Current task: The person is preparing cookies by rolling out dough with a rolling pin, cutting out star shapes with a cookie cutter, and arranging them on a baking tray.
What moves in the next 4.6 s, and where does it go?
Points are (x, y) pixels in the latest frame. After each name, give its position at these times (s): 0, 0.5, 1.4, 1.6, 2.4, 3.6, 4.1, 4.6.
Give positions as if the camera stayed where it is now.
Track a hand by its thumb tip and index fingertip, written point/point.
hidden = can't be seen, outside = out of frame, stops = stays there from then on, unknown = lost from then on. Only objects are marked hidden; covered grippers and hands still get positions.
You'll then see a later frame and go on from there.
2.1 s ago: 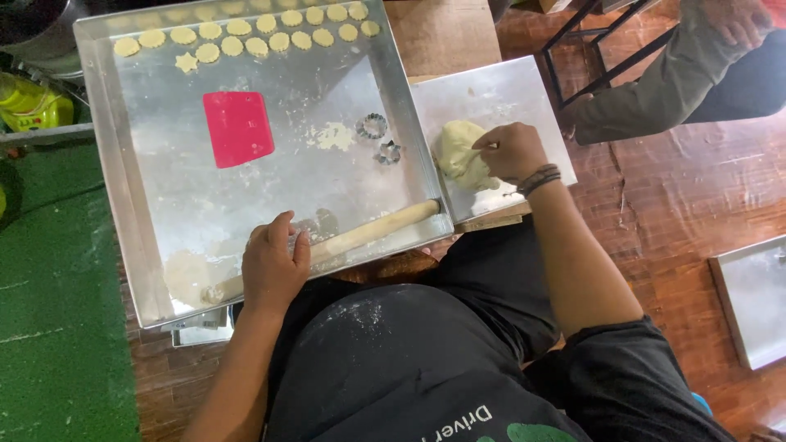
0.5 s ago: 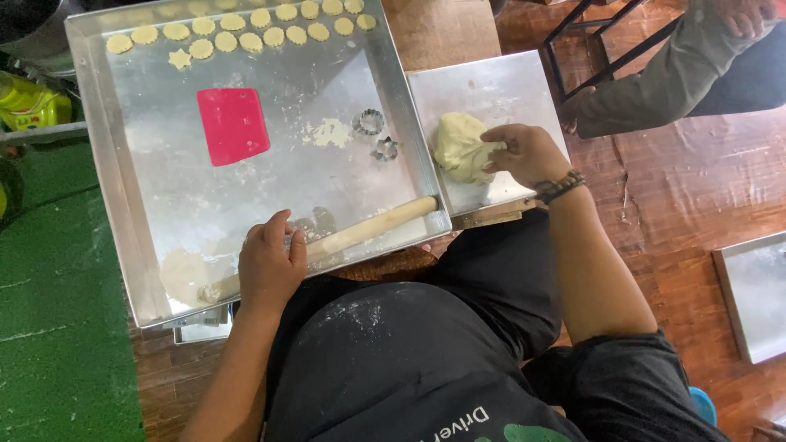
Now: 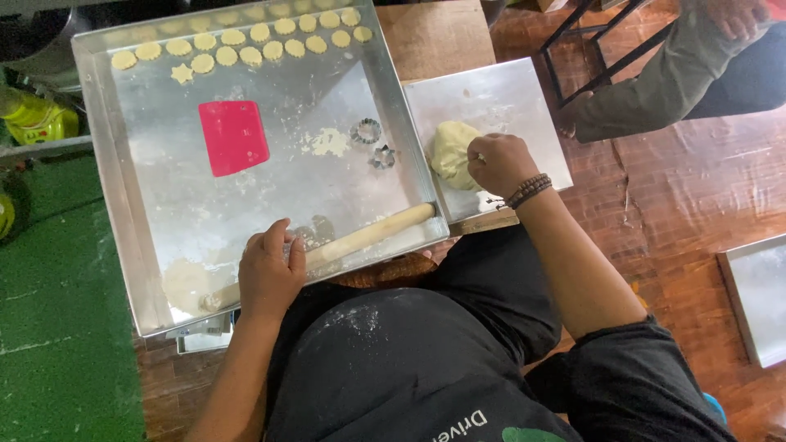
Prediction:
left hand: (298, 242)/(287, 224) (298, 243)/(289, 224) (298, 241)/(288, 223) (295, 239)/(285, 220) (360, 230)/(335, 165) (389, 296)/(372, 189) (344, 196)/(297, 194) (408, 269)/(376, 177)
right hand: (475, 161)/(472, 159) (490, 162)/(469, 164) (489, 158)/(472, 159) (498, 162)/(477, 142) (361, 165)/(341, 161) (350, 233)/(339, 156) (416, 298)/(386, 185) (338, 225)/(326, 200)

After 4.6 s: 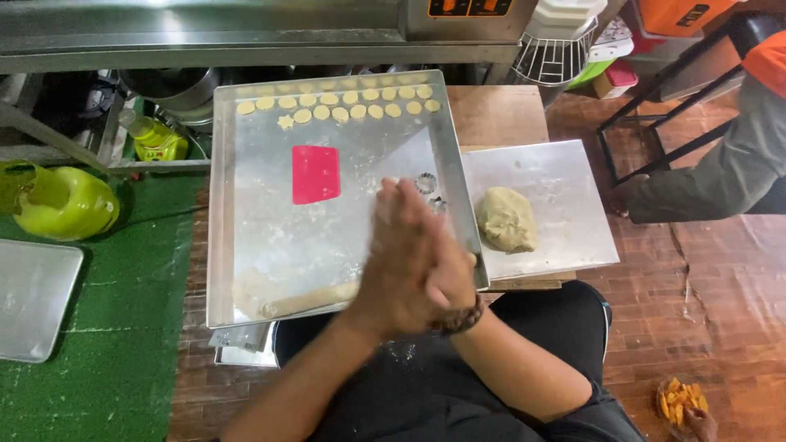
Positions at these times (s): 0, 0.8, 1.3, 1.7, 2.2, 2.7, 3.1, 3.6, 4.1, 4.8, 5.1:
left hand: (451, 296)/(436, 215) (441, 284)/(431, 203) (434, 273)/(414, 202) (472, 327)/(458, 229) (419, 288)/(405, 190) (446, 323)/(434, 213) (449, 356)/(456, 235) (425, 302)/(420, 202) (459, 307)/(440, 212) (455, 303)/(436, 217) (440, 278)/(416, 197)
right hand: (393, 254)/(384, 234) (442, 294)/(443, 213) (369, 277)/(373, 247) (450, 215)/(404, 179) (470, 318)/(459, 225) (455, 221)/(423, 185) (466, 235)/(417, 184) (435, 268)/(416, 265) (406, 265)/(407, 203) (425, 227)/(391, 205) (426, 220)/(396, 198)

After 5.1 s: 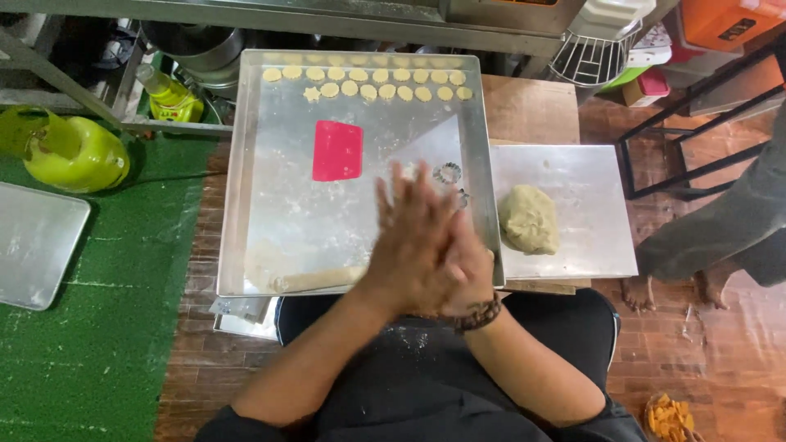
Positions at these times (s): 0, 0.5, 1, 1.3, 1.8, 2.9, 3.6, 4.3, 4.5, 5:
small piece of dough: hidden hidden hidden hidden hidden (397, 250) (402, 228) (406, 230) (399, 231) (406, 229)
left hand: (471, 274)/(458, 188) (477, 311)/(486, 230) (476, 285)/(471, 201) (466, 270)/(460, 181) (495, 345)/(517, 244) (355, 251)/(358, 159) (403, 230)/(396, 222) (406, 239)/(401, 223) (399, 237)/(391, 230) (414, 240)/(405, 226)
right hand: (455, 212)/(425, 186) (475, 217)/(452, 194) (450, 230)/(420, 191) (455, 240)/(426, 194) (450, 251)/(434, 198) (401, 249)/(385, 208) (409, 243)/(413, 215) (415, 231)/(417, 223) (411, 237)/(410, 226) (415, 237)/(435, 237)

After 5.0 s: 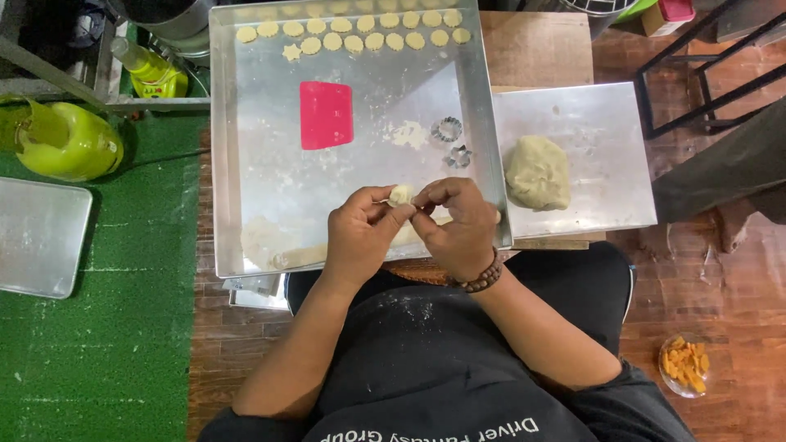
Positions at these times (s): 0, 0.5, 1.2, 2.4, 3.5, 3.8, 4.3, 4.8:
left hand: (409, 206)/(400, 192) (388, 197)/(390, 183) (386, 193)/(394, 190) (404, 213)/(407, 159) (455, 295)/(455, 193) (482, 314)/(495, 207) (471, 274)/(473, 177) (429, 267)/(434, 153)
right hand: (411, 204)/(431, 201) (407, 199)/(412, 186) (404, 215)/(414, 203) (428, 180)/(400, 140) (466, 191)/(411, 147) (455, 200)/(422, 144) (485, 174)/(416, 137) (461, 200)/(395, 164)

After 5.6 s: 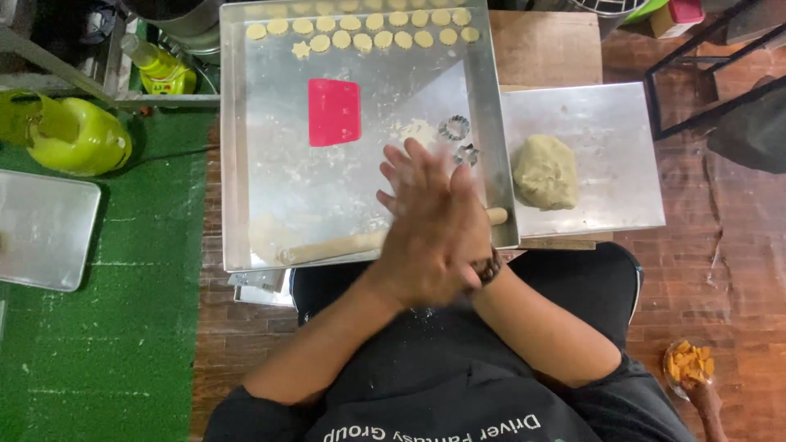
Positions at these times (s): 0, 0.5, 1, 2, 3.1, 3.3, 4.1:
wooden rolling pin: (392, 237) (392, 237) (392, 237) (392, 237) (390, 210) stops
left hand: (487, 290)/(468, 176) (462, 259)/(454, 157) (502, 287)/(490, 185) (393, 176)/(368, 117) (373, 222)/(377, 204) (373, 221)/(376, 203) (386, 181)/(370, 153)
right hand: (482, 155)/(419, 124) (437, 224)/(422, 175) (460, 165)/(408, 126) (397, 196)/(382, 180) (434, 190)/(430, 183) (429, 182)/(422, 169) (416, 170)/(421, 141)

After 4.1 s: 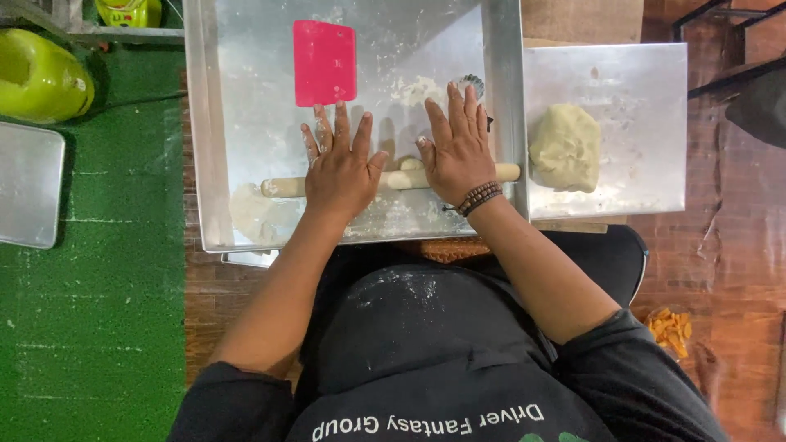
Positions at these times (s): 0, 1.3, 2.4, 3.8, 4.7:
wooden rolling pin: (391, 180) (390, 160) (390, 138) (390, 169) (390, 190)
small piece of dough: (411, 167) (412, 164) (413, 148) (408, 165) (411, 184)
left hand: (385, 152)/(367, 117) (384, 114)/(362, 80) (379, 80)/(359, 52) (390, 143)/(369, 107) (389, 171)/(370, 139)
right hand: (420, 139)/(427, 104) (423, 103)/(433, 69) (420, 70)/(431, 41) (420, 126)/(432, 89) (429, 155)/(441, 121)

